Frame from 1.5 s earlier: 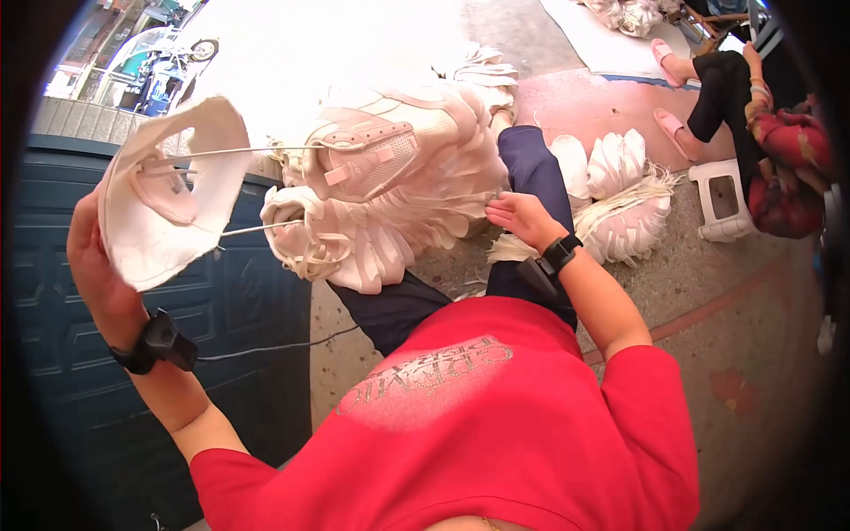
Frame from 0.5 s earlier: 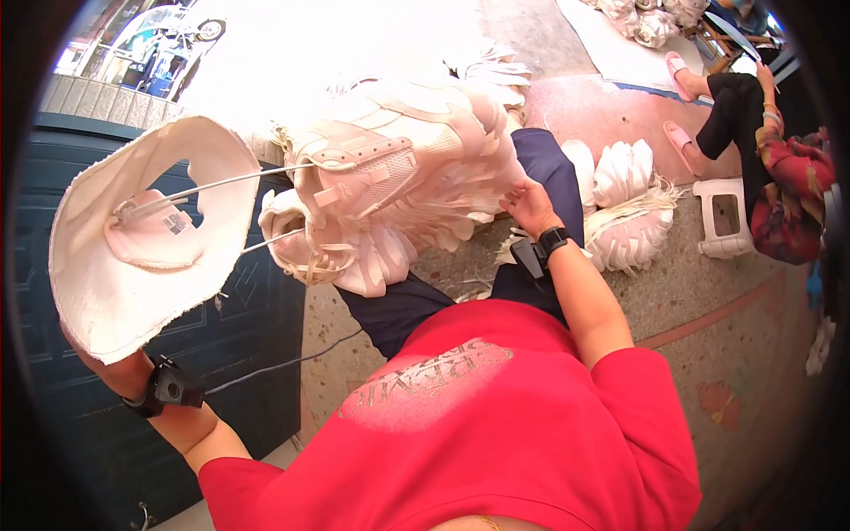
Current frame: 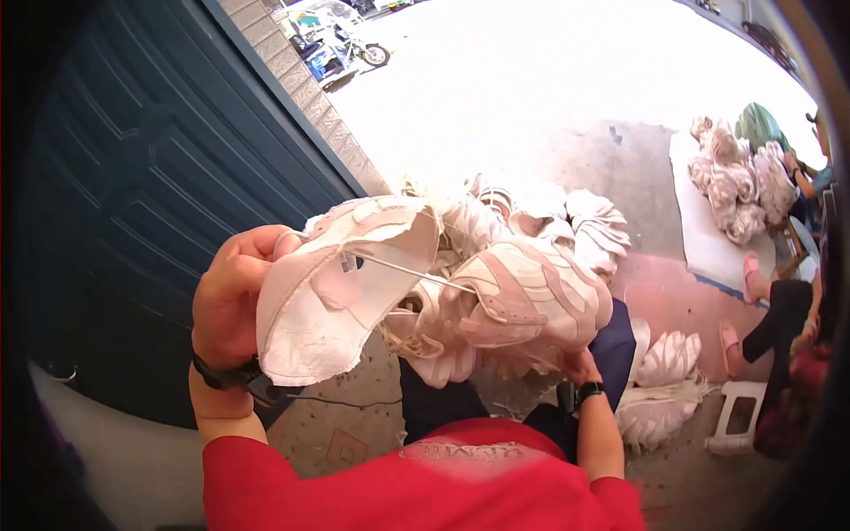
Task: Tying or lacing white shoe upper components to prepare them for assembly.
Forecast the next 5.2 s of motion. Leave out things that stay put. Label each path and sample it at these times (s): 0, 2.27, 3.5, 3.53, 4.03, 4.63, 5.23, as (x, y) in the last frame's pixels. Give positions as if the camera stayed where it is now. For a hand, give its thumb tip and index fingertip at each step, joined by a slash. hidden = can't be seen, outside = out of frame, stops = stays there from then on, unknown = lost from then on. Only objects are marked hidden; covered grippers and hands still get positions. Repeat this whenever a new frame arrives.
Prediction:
strung bundle of white and pink shoe uppers: (485, 299) (523, 324) (495, 321) (496, 325) (535, 324) (524, 319) (528, 313)
left hand: (281, 261)/(297, 270) (434, 408)/(431, 397) (390, 316)/(399, 319) (381, 317)/(391, 319) (375, 309)/(384, 313) (399, 328)/(407, 328) (416, 311)/(422, 309)
right hand: (571, 337)/(565, 330) (599, 380)/(614, 355) (550, 255)/(552, 248) (565, 258)/(568, 249) (649, 314)/(652, 310) (626, 301)/(626, 295) (605, 317)/(605, 311)

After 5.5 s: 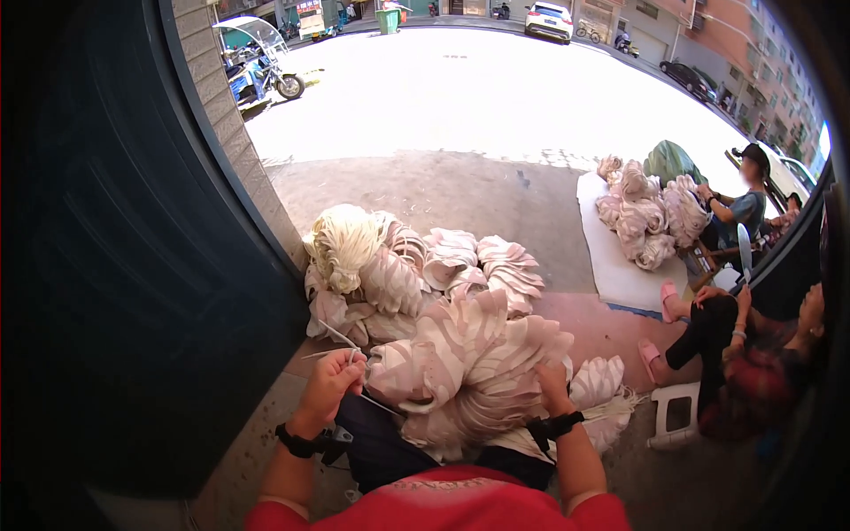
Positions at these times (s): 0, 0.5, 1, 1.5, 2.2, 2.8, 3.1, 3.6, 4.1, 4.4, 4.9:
strung bundle of white and pink shoe uppers: (465, 369) (468, 356) (455, 354) (453, 361) (461, 370) (470, 376) (459, 363) (458, 358) stops
left hand: (361, 364)/(366, 363) (416, 353)/(410, 339) (490, 377)/(481, 349) (492, 375)/(484, 347) (467, 308)/(453, 320) (441, 333)/(446, 324) (476, 385)/(476, 367) (482, 383)/(471, 347) (476, 378)/(469, 348) (476, 378)/(467, 348) (475, 343)/(454, 321)
right hand: (533, 364)/(534, 356) (525, 359)/(524, 365) (499, 381)/(498, 378) (498, 390)/(496, 389) (510, 388)/(509, 381) (545, 377)/(540, 374) (539, 379)/(537, 374) (537, 378)/(533, 375) (490, 377)/(502, 361) (494, 377)/(494, 373) (497, 386)/(499, 381)

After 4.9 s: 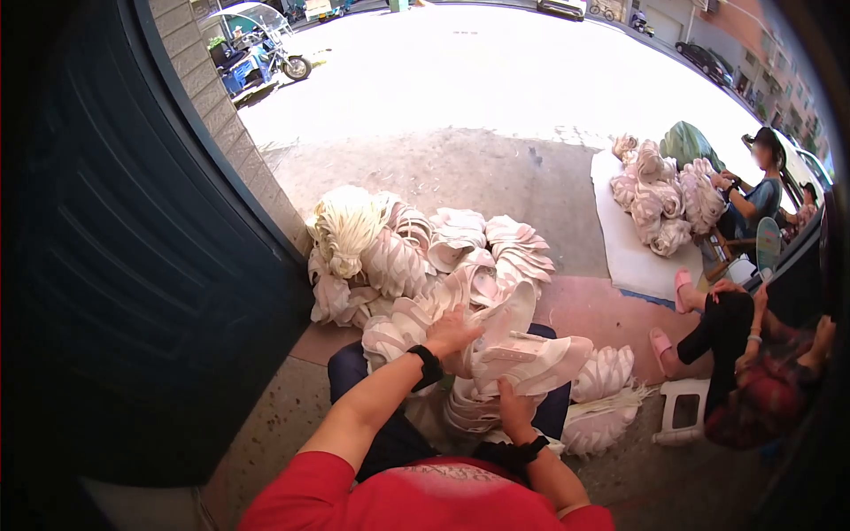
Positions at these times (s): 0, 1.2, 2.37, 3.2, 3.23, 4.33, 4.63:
strung bundle of white and pink shoe uppers: (458, 348) (450, 344) (452, 372) (382, 335) (380, 332) (402, 334) (403, 328)
white and pink shoe upper: (529, 361) (535, 378) (515, 317) (387, 106) (379, 103) (440, 354) (438, 356)
left hand: (481, 333)/(461, 308) (504, 381)/(501, 374) (457, 355)/(460, 331) (326, 188)/(310, 126) (322, 186)/(305, 125) (393, 389)/(389, 372) (407, 378)/(396, 368)
right hand: (501, 381)/(504, 375) (511, 393)/(522, 380) (495, 345)/(497, 330) (356, 129)/(358, 124) (349, 127)/(352, 122) (454, 364)/(449, 354) (459, 371)/(448, 362)

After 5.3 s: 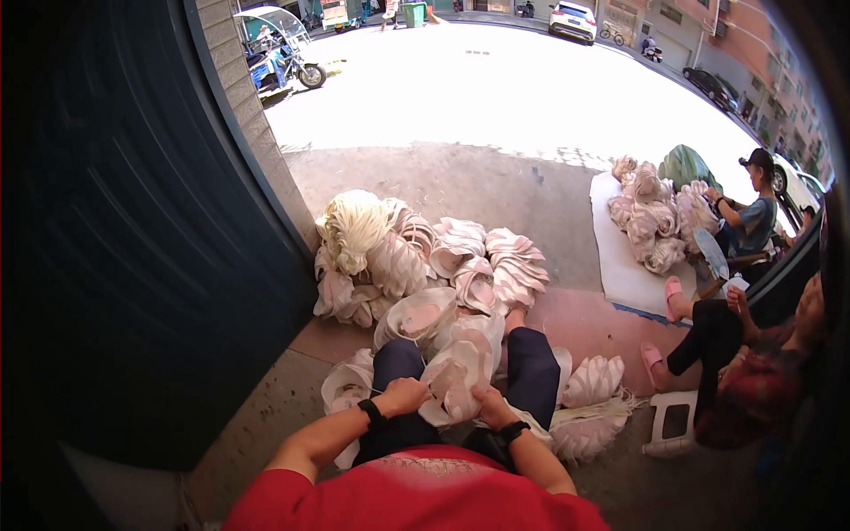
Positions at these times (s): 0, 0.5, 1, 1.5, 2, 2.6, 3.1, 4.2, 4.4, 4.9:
left hand: (432, 398)/(420, 395) (424, 370)/(417, 369) (417, 314)/(419, 296) (437, 331)/(433, 341) (367, 343)/(369, 341) (318, 310)/(321, 311) (275, 342)/(272, 347) (352, 411)/(352, 406) (346, 429)/(346, 424) (350, 429)/(350, 426)
right hand: (473, 386)/(465, 382) (462, 381)/(459, 374) (434, 384)/(437, 372) (462, 394)/(459, 387) (468, 387)/(467, 375) (470, 389)/(468, 378) (471, 389)/(469, 379) stops

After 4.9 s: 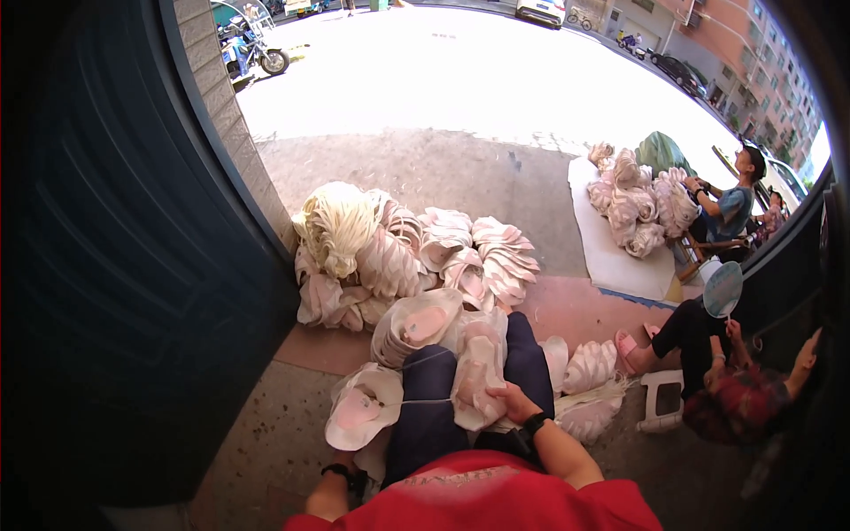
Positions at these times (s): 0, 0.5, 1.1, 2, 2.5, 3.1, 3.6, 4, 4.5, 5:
strung bundle of white and pink shoe uppers: (398, 339) (391, 351) (388, 349) (386, 358) stops
left hand: (354, 442)/(352, 438) (314, 425)/(316, 424) (313, 381)/(284, 372) (450, 393)/(441, 379) (462, 380)/(454, 381) (457, 380)/(456, 379) (463, 384)/(459, 383) (464, 386)/(465, 385) (453, 413)/(453, 412) (501, 416)/(504, 409)
right hand: (489, 392)/(482, 383) (493, 391)/(486, 382) (491, 387)/(483, 381) (500, 379)/(493, 374) (500, 375)/(505, 364) (504, 380)/(505, 372) (495, 395)/(499, 388) (492, 393)/(497, 382) (514, 416)/(516, 413) (517, 404)/(518, 404)

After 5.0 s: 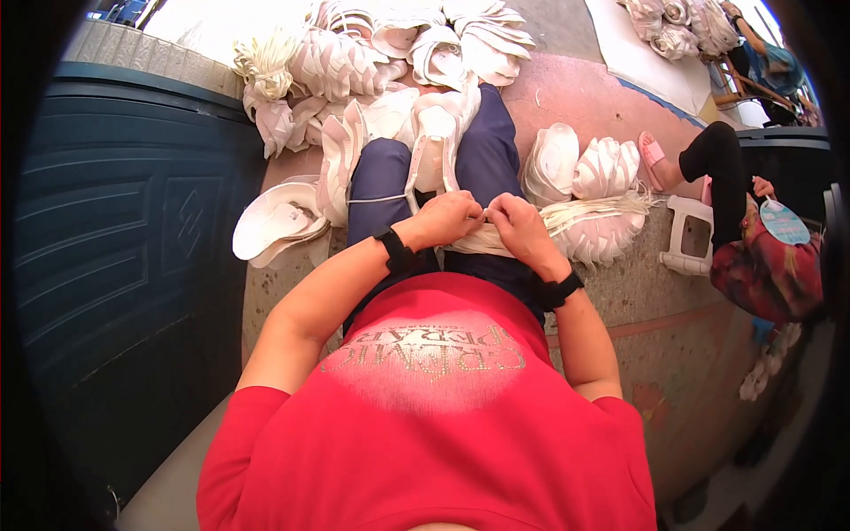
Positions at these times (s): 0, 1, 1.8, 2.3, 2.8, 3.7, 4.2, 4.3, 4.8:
white and pink shoe upper: (433, 159) (433, 159) (435, 171) (438, 172) (438, 173) (437, 171) (441, 175) (438, 175) (441, 168)
white shoelace: (486, 216) (456, 209) (477, 174) (468, 167) (452, 148) (443, 146) (446, 150) (445, 147) (352, 121)
left hand: (477, 225)/(481, 216) (464, 230)/(457, 236) (433, 150)/(422, 146) (444, 145)/(429, 142) (442, 143)/(429, 144) (438, 146)/(425, 144) (438, 147)/(433, 148) (435, 145)/(430, 146) (223, 118)/(219, 123)
right hand: (494, 210)/(496, 211) (477, 200)/(462, 199) (465, 149)/(459, 143) (458, 143)/(459, 143) (460, 144)/(458, 146) (451, 146)/(449, 150) (446, 155)/(448, 141) (440, 163)/(447, 143) (456, 160)/(460, 142)

